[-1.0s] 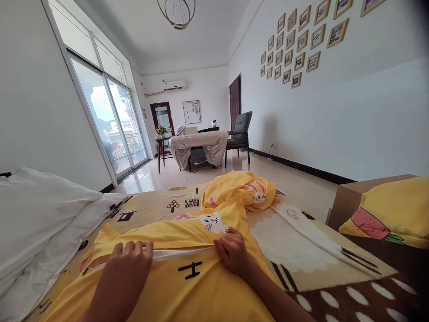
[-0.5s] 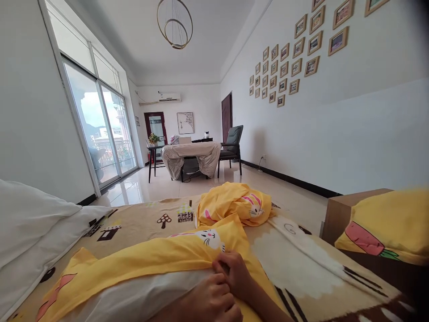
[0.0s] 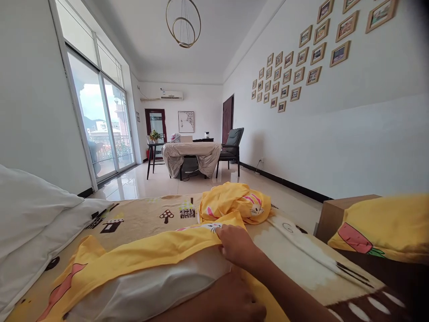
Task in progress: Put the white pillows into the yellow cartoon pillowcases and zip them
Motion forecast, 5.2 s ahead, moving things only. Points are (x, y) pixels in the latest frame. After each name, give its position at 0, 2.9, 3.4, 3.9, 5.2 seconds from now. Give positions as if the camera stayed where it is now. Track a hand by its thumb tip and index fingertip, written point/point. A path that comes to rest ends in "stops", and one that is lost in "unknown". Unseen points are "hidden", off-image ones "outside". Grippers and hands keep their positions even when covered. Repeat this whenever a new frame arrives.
yellow bunny pillowcase: (154, 252) (173, 253) stops
white pillow: (147, 291) hidden hidden hidden (136, 313)
right hand: (224, 245)/(219, 241) (240, 234)/(234, 226) (244, 235)/(236, 225) (242, 236)/(232, 225) (242, 237)/(232, 226)

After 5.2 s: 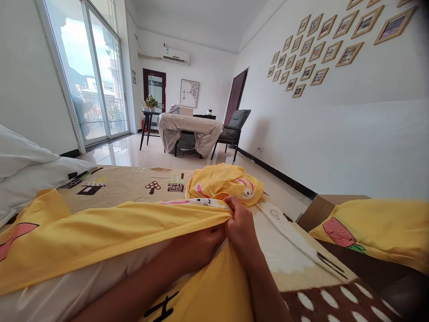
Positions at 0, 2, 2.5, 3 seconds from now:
left hand: (221, 241)/(234, 225) (227, 248)/(232, 225) unknown
right hand: (229, 220)/(221, 207) (228, 221)/(216, 211) (228, 222)/(215, 216) (225, 220)/(212, 210)

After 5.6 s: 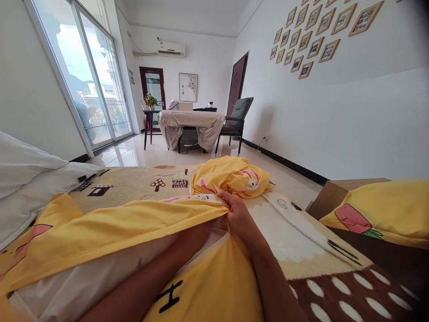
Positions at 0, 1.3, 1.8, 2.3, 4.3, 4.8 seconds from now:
right hand: (220, 211)/(211, 205) (215, 214)/(213, 215) (217, 217)/(219, 220) (236, 197)/(231, 208) unknown

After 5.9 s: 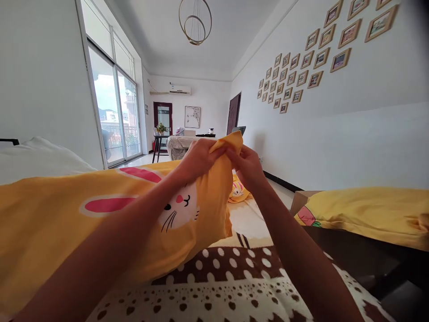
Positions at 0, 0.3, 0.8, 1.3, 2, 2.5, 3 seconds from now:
yellow bunny pillowcase: (121, 224) (133, 223) (166, 204) (185, 189) (172, 205) (165, 205) (162, 214)
white pillow: hidden hidden hidden hidden hidden (174, 242) (165, 254)
left hand: (225, 146)/(214, 158) (228, 144)/(214, 154) (238, 149)/(222, 157) (252, 161)/(234, 168) (187, 180)/(175, 184) (181, 171)/(171, 172) (171, 180)/(165, 186)
right hand: (225, 153)/(221, 152) (214, 188)/(211, 184) (224, 182)/(226, 185) (221, 196)/(217, 195) (229, 187)/(224, 188) (221, 200)/(219, 198) (224, 195)/(220, 191)

